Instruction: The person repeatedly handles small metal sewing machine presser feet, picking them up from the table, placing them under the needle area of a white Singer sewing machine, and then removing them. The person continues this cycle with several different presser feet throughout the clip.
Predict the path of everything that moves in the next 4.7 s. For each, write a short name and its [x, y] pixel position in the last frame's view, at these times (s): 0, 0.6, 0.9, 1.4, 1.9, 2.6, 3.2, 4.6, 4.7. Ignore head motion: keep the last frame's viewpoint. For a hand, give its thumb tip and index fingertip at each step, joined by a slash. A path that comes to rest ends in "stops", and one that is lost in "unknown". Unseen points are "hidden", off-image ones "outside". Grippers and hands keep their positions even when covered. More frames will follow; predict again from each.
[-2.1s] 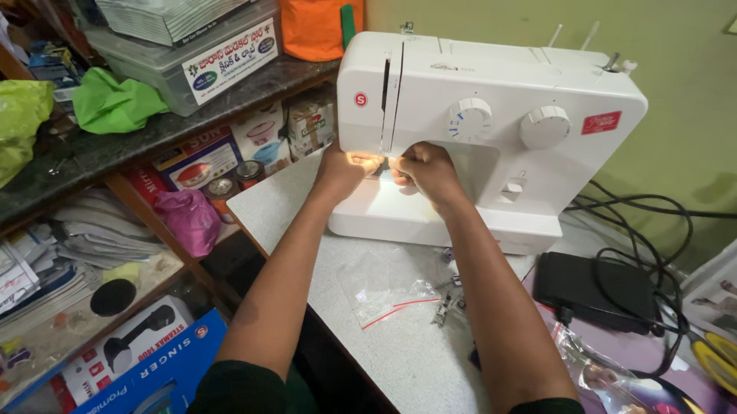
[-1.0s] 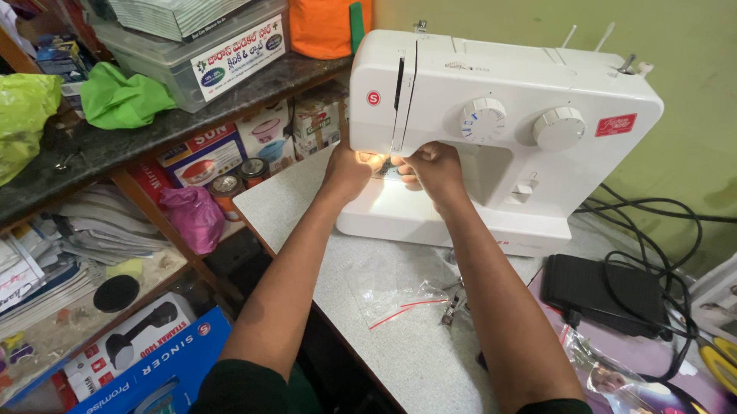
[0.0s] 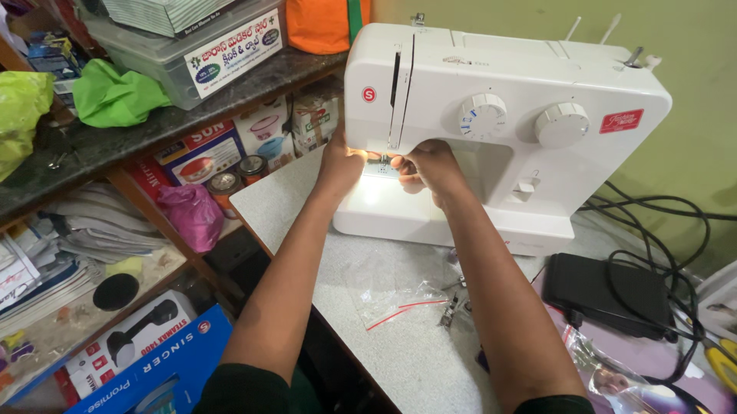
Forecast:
left hand: [360, 151]/[359, 112] [381, 158]/[367, 124] [379, 155]/[358, 123] [382, 154]/[368, 120] [381, 154]/[362, 122] [380, 153]/[368, 125] [381, 153]/[369, 127] [382, 153]/[375, 142] [382, 152]/[375, 140]
right hand: [399, 148]/[397, 158] [401, 156]/[398, 156] [401, 152]/[398, 154] [397, 156]/[394, 153] [399, 149]/[400, 153] [411, 143]/[395, 156] [397, 149]/[393, 153] [382, 158]/[390, 165] [383, 159]/[390, 165]

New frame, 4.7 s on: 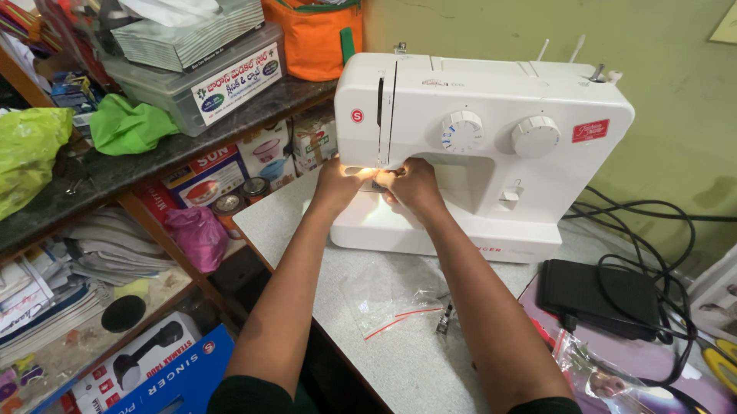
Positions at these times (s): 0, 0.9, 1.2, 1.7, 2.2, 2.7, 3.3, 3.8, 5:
right hand: [376, 177]/[382, 181] [397, 171]/[396, 174] [397, 164]/[387, 175] [393, 167]/[390, 172] [395, 173]/[397, 173] [401, 166]/[392, 175] [396, 165]/[387, 176] [392, 165]/[389, 181] [378, 179]/[383, 177]

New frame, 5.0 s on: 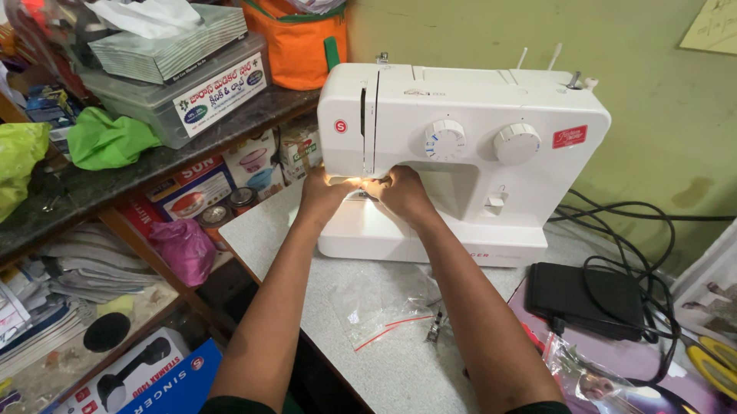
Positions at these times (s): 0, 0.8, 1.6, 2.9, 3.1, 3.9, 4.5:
right hand: [364, 186]/[369, 185] [376, 185]/[379, 180] [374, 184]/[375, 178] [380, 179]/[379, 180] [379, 176]/[378, 182] [438, 279]/[437, 275] [480, 313]/[476, 303]

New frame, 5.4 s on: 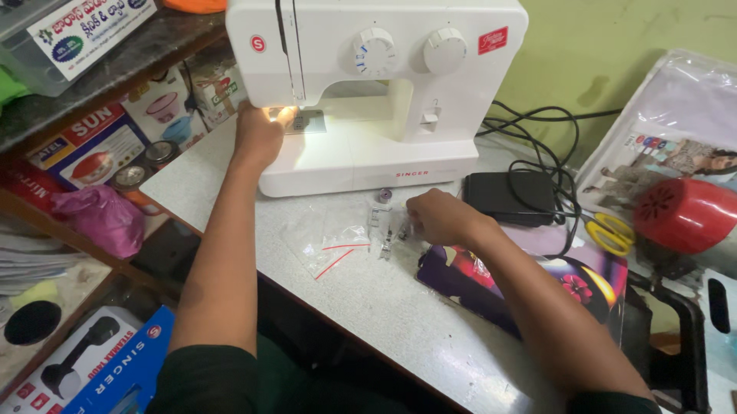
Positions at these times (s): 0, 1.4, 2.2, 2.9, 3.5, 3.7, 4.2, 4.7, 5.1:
small metal presser foot: [296, 117] [296, 118] [298, 119] [295, 117] [298, 119] [297, 119] [266, 118] [372, 242] [361, 235]
small flat metal screwdriver: hidden hidden hidden hidden hidden [381, 217] [387, 224] [392, 267] [378, 238]
left hand: [294, 110]/[283, 101] [294, 109]/[282, 100] [295, 110]/[283, 104] [293, 109]/[283, 102] [296, 111]/[288, 103] [295, 111]/[290, 104] [277, 117]/[273, 113] [378, 242]/[373, 240] [365, 235]/[364, 233]
right hand: [421, 230]/[421, 222] [420, 230]/[418, 220] [415, 247]/[392, 243] [390, 235]/[371, 213] [386, 236]/[373, 214] [383, 239]/[377, 216] [393, 239]/[388, 224] [399, 278]/[392, 269] [349, 349]/[353, 313]

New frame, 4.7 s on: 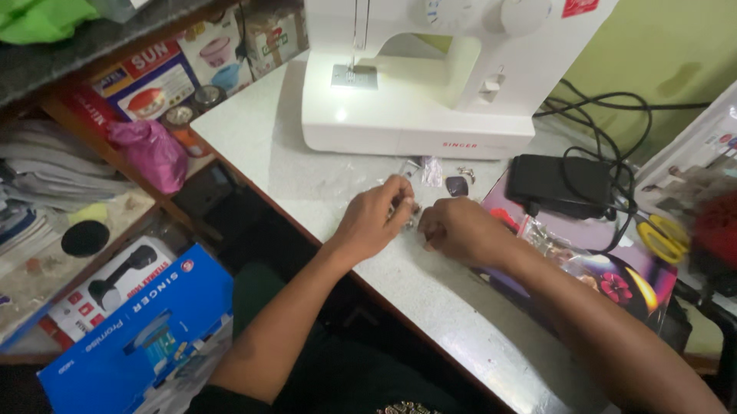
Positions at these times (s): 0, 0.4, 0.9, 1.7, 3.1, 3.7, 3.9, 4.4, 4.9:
small metal presser foot: [407, 201] [397, 193] [331, 126] [341, 57] [339, 64] stops
small flat metal screwdriver: [424, 230] [413, 198] [399, 154] [365, 51] stops
left hand: [414, 202]/[408, 199] [400, 193]/[400, 191] [345, 124]/[343, 122] [341, 58]/[337, 58] [330, 59]/[334, 60] [339, 59]/[333, 57] [338, 55]/[333, 58] [337, 50]/[330, 56] [338, 52]/[328, 52]
right hand: [430, 243]/[423, 233] [372, 304]/[379, 270] [407, 171]/[401, 161] [375, 42]/[371, 42] [377, 49]/[372, 43] [367, 53]/[369, 51] stops

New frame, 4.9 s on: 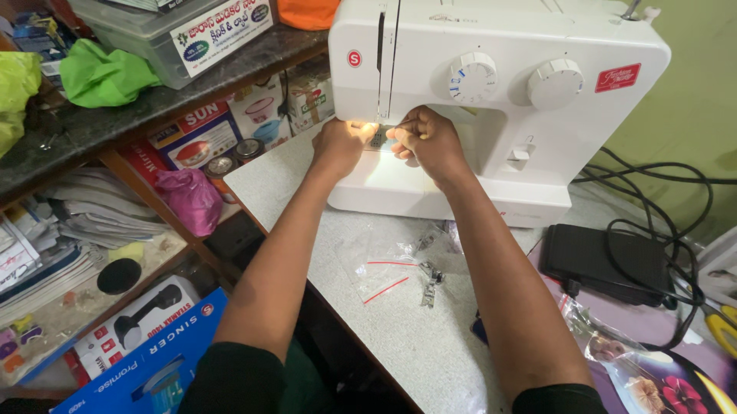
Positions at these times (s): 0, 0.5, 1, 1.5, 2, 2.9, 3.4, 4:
left hand: [374, 127]/[365, 126] [370, 128]/[370, 120] [364, 133]/[369, 114] [359, 131]/[367, 113] [358, 131]/[371, 124] [377, 129]/[374, 128] [358, 137]/[370, 124] [373, 129]/[372, 127]
right hand: [401, 132]/[401, 129] [384, 140]/[387, 135] [381, 141]/[387, 129] [382, 140]/[382, 133] [405, 134]/[395, 127] [391, 146]/[395, 138] [397, 122]/[396, 120] [399, 129]/[402, 129]

